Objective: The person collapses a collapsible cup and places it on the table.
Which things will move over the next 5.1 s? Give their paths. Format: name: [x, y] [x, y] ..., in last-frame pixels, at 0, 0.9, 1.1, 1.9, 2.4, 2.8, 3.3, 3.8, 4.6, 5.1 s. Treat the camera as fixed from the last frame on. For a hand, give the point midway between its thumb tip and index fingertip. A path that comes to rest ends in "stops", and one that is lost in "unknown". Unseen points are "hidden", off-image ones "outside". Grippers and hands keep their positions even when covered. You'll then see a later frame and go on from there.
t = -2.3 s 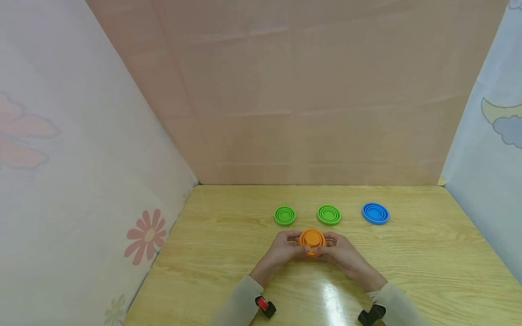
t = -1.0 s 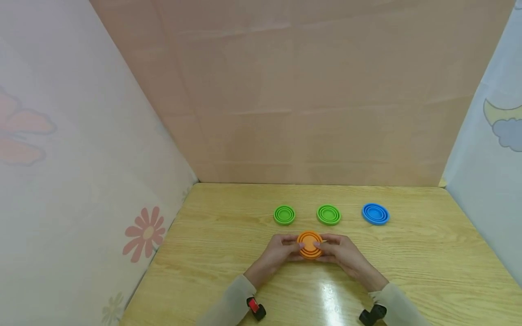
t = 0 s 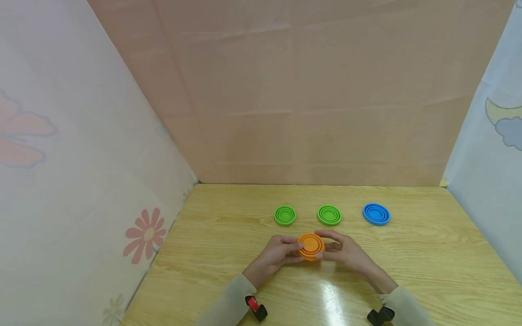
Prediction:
orange collapsible cup: [311, 246] [313, 245] [313, 245] [314, 244] [312, 244] [311, 244] [310, 242] [300, 237] [266, 226] [255, 217]
left hand: [309, 248] [308, 246] [307, 246] [309, 246] [308, 244] [306, 244] [305, 242] [294, 236] [261, 224] [249, 216]
right hand: [321, 245] [323, 245] [324, 244] [325, 243] [328, 242] [327, 245] [326, 243] [315, 239] [281, 226] [266, 220]

